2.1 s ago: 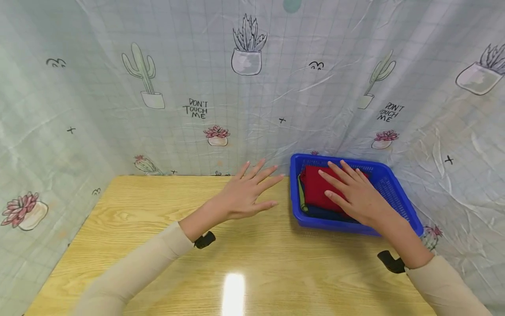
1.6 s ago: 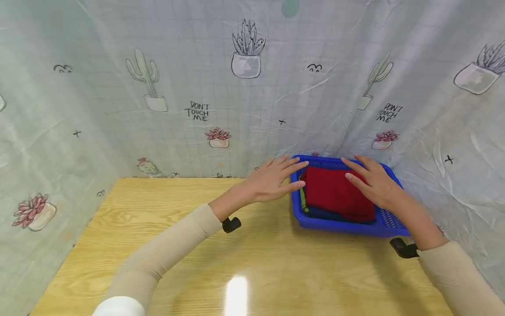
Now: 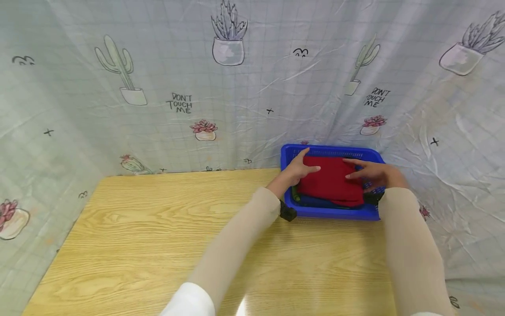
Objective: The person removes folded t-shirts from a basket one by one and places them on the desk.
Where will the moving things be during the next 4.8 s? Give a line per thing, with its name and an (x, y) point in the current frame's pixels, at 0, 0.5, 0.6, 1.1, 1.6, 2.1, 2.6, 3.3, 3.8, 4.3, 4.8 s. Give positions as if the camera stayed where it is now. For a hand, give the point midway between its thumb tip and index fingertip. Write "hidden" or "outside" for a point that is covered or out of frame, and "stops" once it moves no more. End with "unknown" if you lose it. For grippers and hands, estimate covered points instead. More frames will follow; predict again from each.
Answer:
folded red t-shirt: (330, 180) (332, 181) (332, 181) (331, 180) (331, 175) (335, 168) (323, 158) (273, 153) (230, 168) (214, 183) (201, 190)
left hand: (313, 157) (314, 166) (314, 167) (315, 170) (312, 167) (312, 161) (293, 147) (252, 141) (213, 156) (196, 173) (184, 179)
right hand: (345, 168) (338, 169) (338, 170) (336, 168) (342, 165) (346, 156) (336, 144) (293, 139) (254, 154) (236, 170) (222, 177)

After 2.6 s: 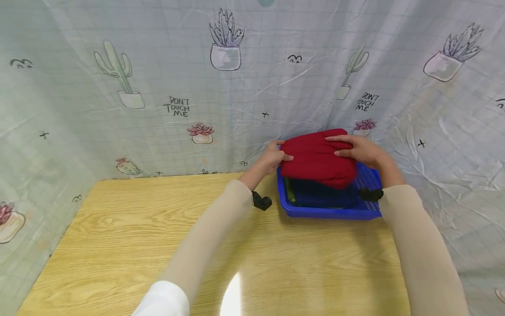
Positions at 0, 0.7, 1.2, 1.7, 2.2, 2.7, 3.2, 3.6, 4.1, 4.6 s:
folded red t-shirt: (317, 158) (272, 153) (232, 168) (215, 183) (202, 190) (180, 192) (162, 192) (157, 189) (161, 193) (160, 197)
left hand: (288, 149) (249, 143) (211, 158) (194, 175) (182, 181) (158, 184) (141, 184) (137, 181) (141, 186) (141, 187)
right hand: (329, 146) (288, 141) (250, 156) (233, 171) (219, 178) (199, 183) (179, 183) (174, 180) (179, 184) (184, 187)

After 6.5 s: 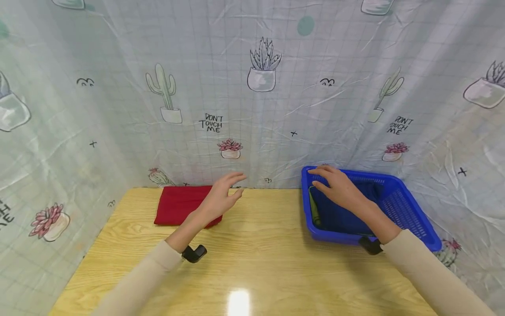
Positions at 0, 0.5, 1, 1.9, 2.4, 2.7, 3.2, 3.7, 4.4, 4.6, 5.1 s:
folded navy blue t-shirt: (345, 213) (345, 213) (345, 213) (345, 213) (359, 205) (357, 205) (359, 207) (361, 204) (359, 191) (359, 188) (350, 184)
left hand: (244, 184) (274, 182) (315, 172) (335, 183) (340, 192) (335, 197) (338, 196) (342, 191) (340, 180) (338, 178) (327, 172)
right hand: (309, 178) (336, 181) (355, 175) (367, 189) (361, 189) (360, 189) (360, 192) (362, 192) (364, 181) (363, 175) (354, 176)

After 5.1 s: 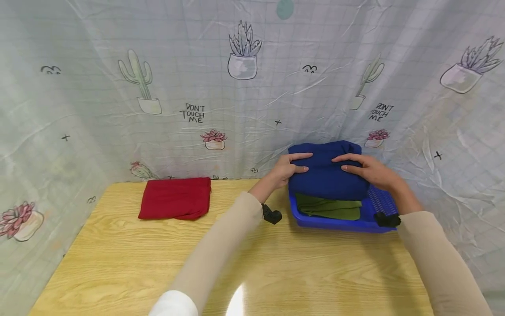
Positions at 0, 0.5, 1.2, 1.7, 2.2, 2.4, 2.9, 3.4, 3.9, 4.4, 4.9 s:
folded navy blue t-shirt: (327, 170) (311, 169) (280, 176) (277, 172) (254, 168) (246, 168) (242, 174) (241, 193) stops
left hand: (311, 162) (295, 161) (266, 167) (261, 165) (238, 161) (231, 163) (227, 171) (228, 189) (230, 189) (229, 190) (227, 180)
right hand: (337, 164) (321, 165) (290, 170) (288, 167) (264, 162) (256, 163) (253, 165) (253, 183) (253, 184) (252, 184) (258, 176)

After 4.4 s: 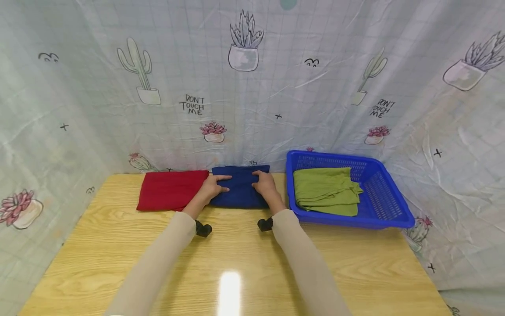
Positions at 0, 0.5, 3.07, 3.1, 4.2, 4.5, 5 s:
folded green t-shirt: (327, 190) (327, 190) (347, 193) (346, 192) (344, 177) (347, 172) (344, 172)
left hand: (228, 184) (226, 174) (321, 181) (321, 180) (319, 167) (319, 163) (312, 160)
right hand: (251, 179) (257, 171) unknown

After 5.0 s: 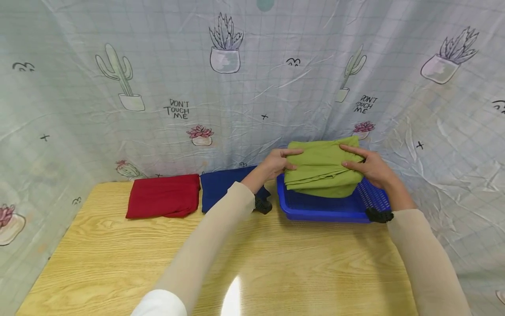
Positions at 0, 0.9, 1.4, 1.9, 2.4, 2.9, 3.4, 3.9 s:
folded green t-shirt: (323, 168) (313, 162) (292, 163) (258, 177) (232, 194) (221, 215) (203, 237) hidden
left hand: (299, 159) (286, 155) (263, 157) (230, 173) (206, 193) (197, 206) (178, 225) unknown
right hand: (341, 154) (333, 151) (312, 153) (281, 166) (250, 183) (237, 200) (226, 221) unknown

